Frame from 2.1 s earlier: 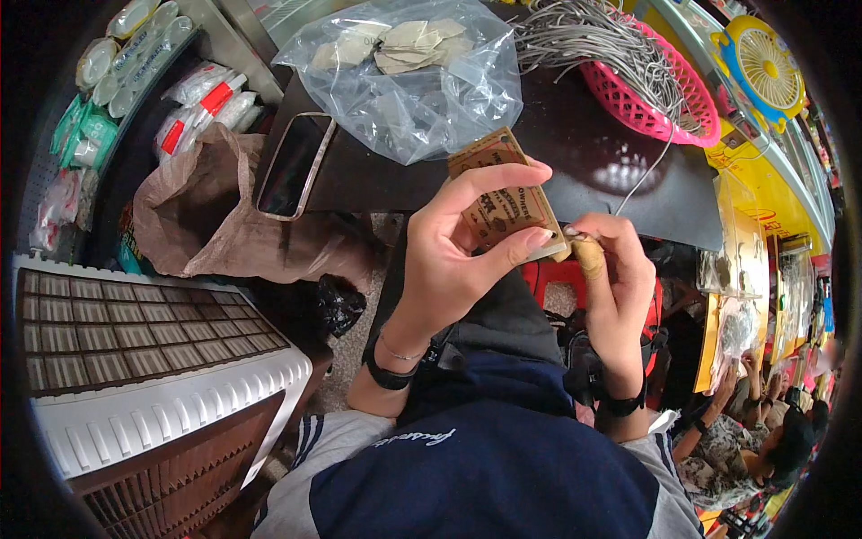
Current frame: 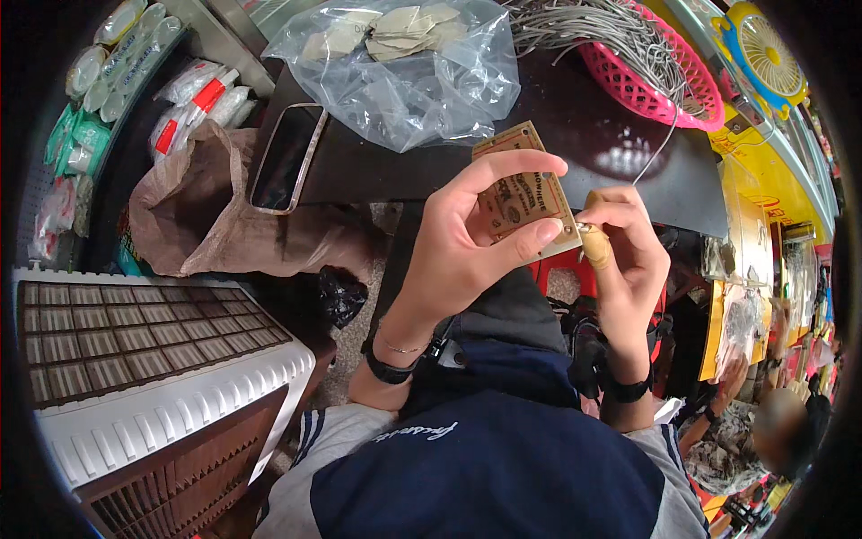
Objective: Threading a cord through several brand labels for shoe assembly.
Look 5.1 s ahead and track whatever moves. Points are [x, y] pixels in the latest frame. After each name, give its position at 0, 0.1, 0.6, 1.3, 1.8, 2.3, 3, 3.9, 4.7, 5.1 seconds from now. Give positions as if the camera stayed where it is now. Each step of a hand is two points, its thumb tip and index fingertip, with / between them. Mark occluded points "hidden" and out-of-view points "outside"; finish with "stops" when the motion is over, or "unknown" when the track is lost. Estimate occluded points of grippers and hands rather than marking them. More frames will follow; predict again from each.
stack of brown brand labels: [523, 194] [521, 193] [502, 174] [520, 186] [510, 183] [521, 179] [467, 152] [431, 305] [365, 239] [516, 182]
gray cord: [640, 178] [639, 178] [634, 184] [648, 169] [645, 173] [650, 163] [513, 170] [573, 264] [549, 327] [552, 226]
left hand: [555, 227]/[551, 165] [554, 227]/[550, 163] [546, 207]/[529, 148] [551, 212]/[545, 159] [538, 206]/[534, 157] [545, 209]/[550, 159] [494, 170]/[485, 126] [412, 359]/[429, 359] [367, 296]/[362, 259] [528, 217]/[549, 184]
right hand: [576, 235]/[580, 217] [575, 235]/[576, 216] [571, 235]/[570, 204] [585, 214]/[589, 196] [570, 218]/[571, 191] [564, 213]/[581, 192] [533, 392]/[527, 384] [639, 189]/[637, 163] [610, 283]/[585, 257] [532, 259]/[536, 242]

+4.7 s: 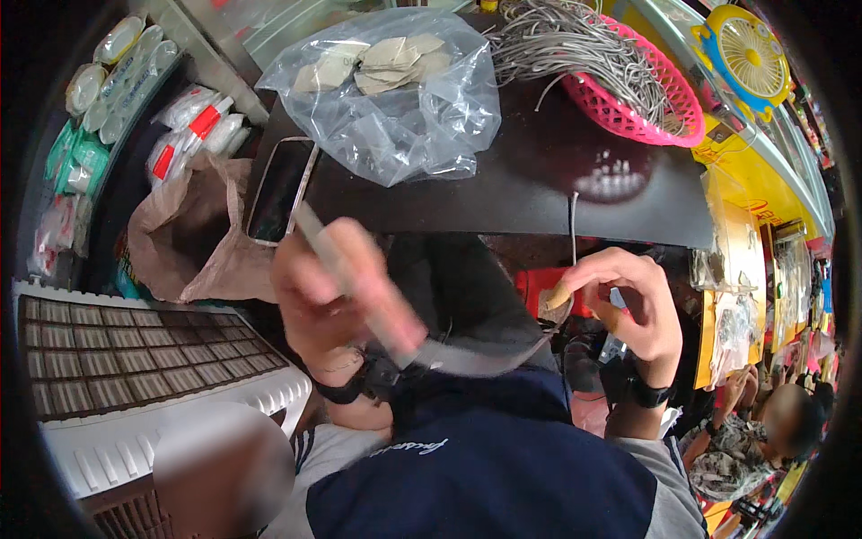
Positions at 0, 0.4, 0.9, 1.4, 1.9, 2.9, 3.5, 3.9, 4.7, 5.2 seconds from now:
stack of brown brand labels: [350, 280] [491, 218] [323, 188] [278, 199] [242, 220] [352, 198] [463, 213] [482, 225] [475, 220] [495, 251]
gray cord: [525, 353] [527, 257] [452, 234] [422, 241] [406, 246] [420, 214] [533, 264] [526, 254] [555, 258] [575, 275]
left hand: [354, 331]/[348, 300] [504, 249]/[522, 218] [353, 181]/[329, 152] [296, 181]/[271, 165] [256, 194]/[229, 184] [419, 212]/[365, 154] [522, 243]/[489, 182] [512, 254]/[507, 204] [505, 268]/[476, 172] [514, 304]/[507, 215]
right hand: [589, 306]/[562, 282] [509, 289]/[514, 272] [541, 283]/[535, 317] [544, 297]/[544, 325] [546, 291]/[543, 316] [514, 285]/[520, 239] [525, 266]/[536, 247] [554, 256]/[547, 243] [621, 276]/[608, 273] [698, 232]/[688, 191]

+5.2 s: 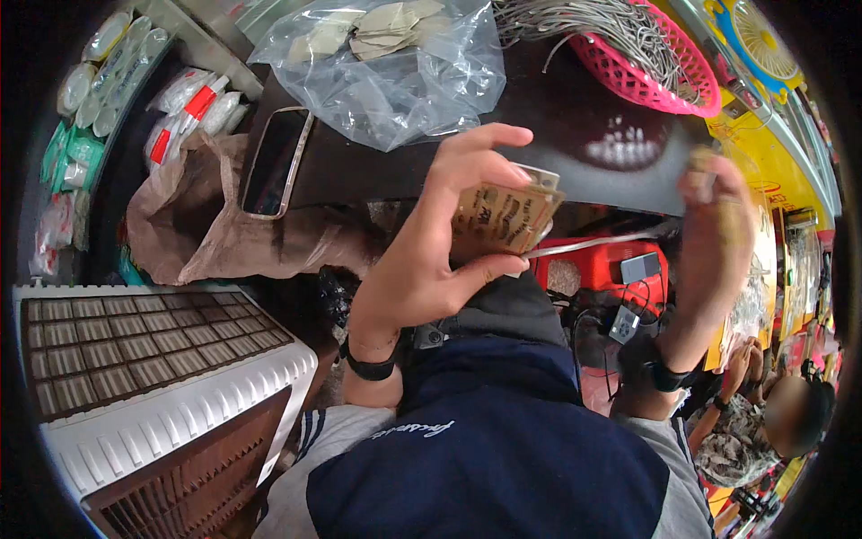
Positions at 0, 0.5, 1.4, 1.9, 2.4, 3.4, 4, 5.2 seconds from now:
stack of brown brand labels: [504, 213] [558, 247] [522, 232] [526, 238] [525, 241] [518, 237] [521, 226] [456, 179]
gray cord: [593, 243] [597, 281] [568, 300] [569, 308] [563, 315] [559, 304] [552, 269] [552, 235]
left hand: [525, 273]/[518, 172] [561, 304]/[577, 223] [539, 316]/[487, 191] [534, 330]/[480, 198] [535, 329]/[469, 197] [531, 326]/[476, 188] [530, 284]/[531, 193] [492, 258]/[452, 124]
right hand: [724, 205]/[713, 161] [616, 205]/[625, 178] [568, 269]/[566, 241] [575, 267]/[564, 240] [562, 268]/[567, 239] [569, 258]/[577, 214] [596, 211]/[597, 198] [624, 255]/[605, 266]

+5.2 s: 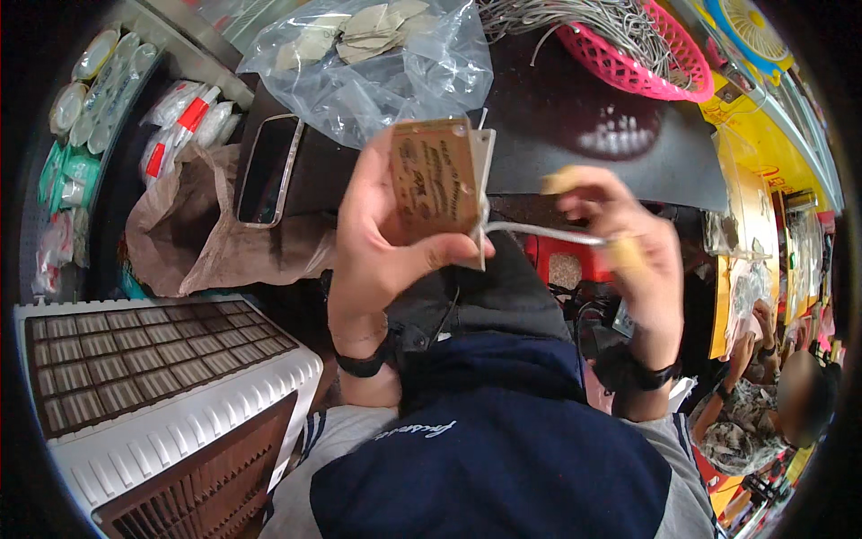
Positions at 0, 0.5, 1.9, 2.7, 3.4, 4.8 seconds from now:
stack of brown brand labels: [439, 182] [462, 175] [547, 190] [556, 213] [562, 228] [548, 269]
gray cord: [539, 232] [558, 210] [589, 219] [563, 173] [562, 201] [570, 228]
left hand: [479, 258]/[432, 127] [509, 224]/[465, 137] [554, 232]/[543, 166] [545, 240]/[573, 226] [540, 264]/[565, 227] [546, 324]/[554, 270]
right hand: [614, 248]/[597, 260] [715, 260]/[717, 219] [574, 213]/[585, 195] [593, 233]/[565, 205] [588, 227]/[569, 224] [589, 236]/[589, 216]

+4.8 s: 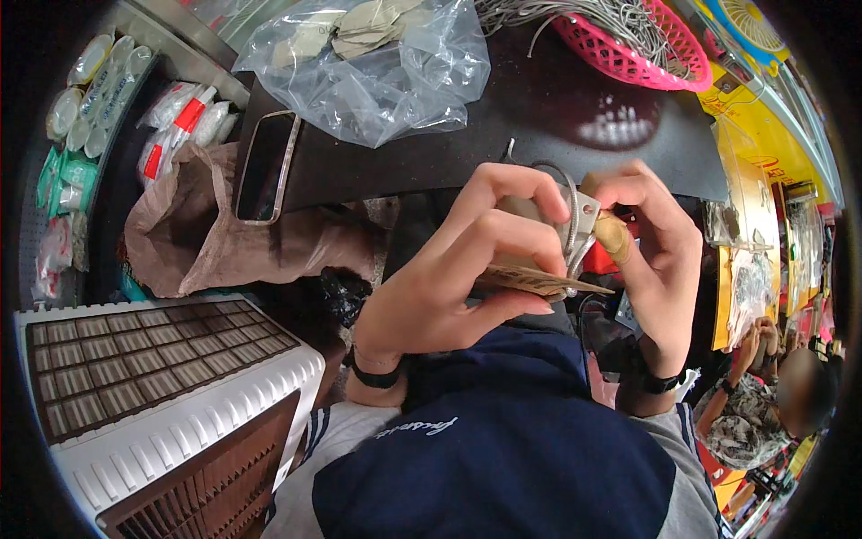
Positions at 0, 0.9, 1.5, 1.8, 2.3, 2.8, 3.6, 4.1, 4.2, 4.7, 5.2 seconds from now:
stack of brown brand labels: [552, 256] [533, 244] [540, 255] [541, 252] [550, 242] [496, 234] [530, 253] [497, 196] [494, 186] [532, 203] [545, 205]
gray cord: [572, 216] [591, 256] [600, 266] [599, 268] [574, 205] [584, 204] [578, 226] [582, 171] [574, 158] [577, 164] [578, 165]
left hand: [550, 313]/[558, 257] [540, 320]/[529, 201] [549, 320]/[545, 225] [546, 312]/[549, 224] [539, 287]/[562, 210] [488, 287]/[520, 215] [511, 291]/[541, 227] [501, 250]/[507, 173] [510, 240]/[504, 160] [539, 245]/[536, 163] [542, 247]/[554, 172]
right hand: [592, 224]/[591, 204] [591, 220]/[580, 202] [606, 231]/[590, 200] [594, 244]/[582, 205] [612, 199]/[609, 187] [771, 196]/[751, 160] [619, 181]/[591, 183] [718, 190]/[712, 162] [654, 190]/[652, 171] [584, 202]/[591, 183] [587, 207]/[597, 184]

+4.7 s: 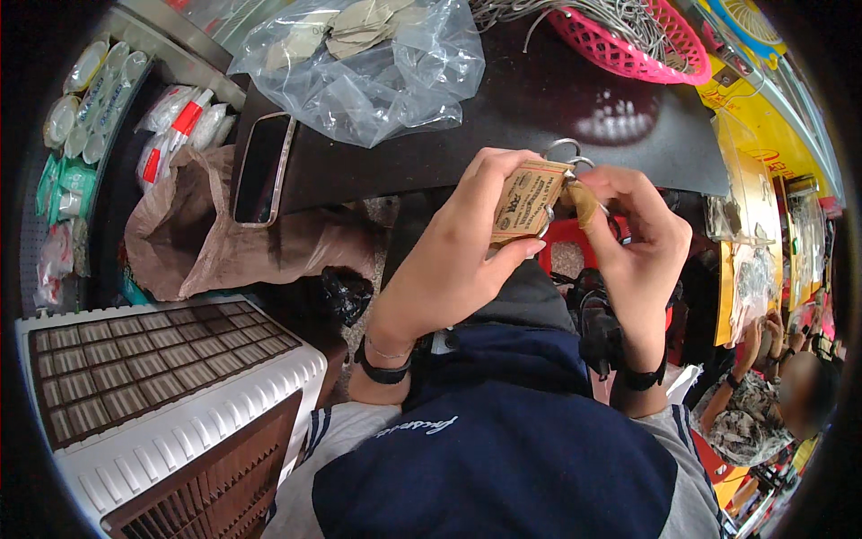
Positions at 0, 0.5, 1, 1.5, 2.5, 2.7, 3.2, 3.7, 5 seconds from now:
stack of brown brand labels: [528, 201] [541, 202] [544, 204] [544, 210] [507, 198] [484, 204] [463, 191] [486, 193] [493, 175]
gray cord: [574, 160] [575, 161] [571, 166] [576, 202] [583, 116] [564, 124] [541, 126] [547, 136] [544, 116]
left hand: [536, 244]/[531, 160] [540, 245]/[549, 169] [537, 238]/[556, 174] [524, 240]/[553, 189] [523, 264]/[512, 165] [499, 280]/[500, 163] [451, 262]/[472, 136] [502, 263]/[476, 121] [532, 237]/[505, 152]
right hand: [581, 199]/[589, 179] [585, 204]/[594, 180] [586, 197]/[583, 180] [646, 173]/[628, 166] [773, 187]/[757, 154] [773, 187]/[755, 153] [767, 187]/[746, 155] [751, 170]/[749, 146] [573, 210]/[585, 188]

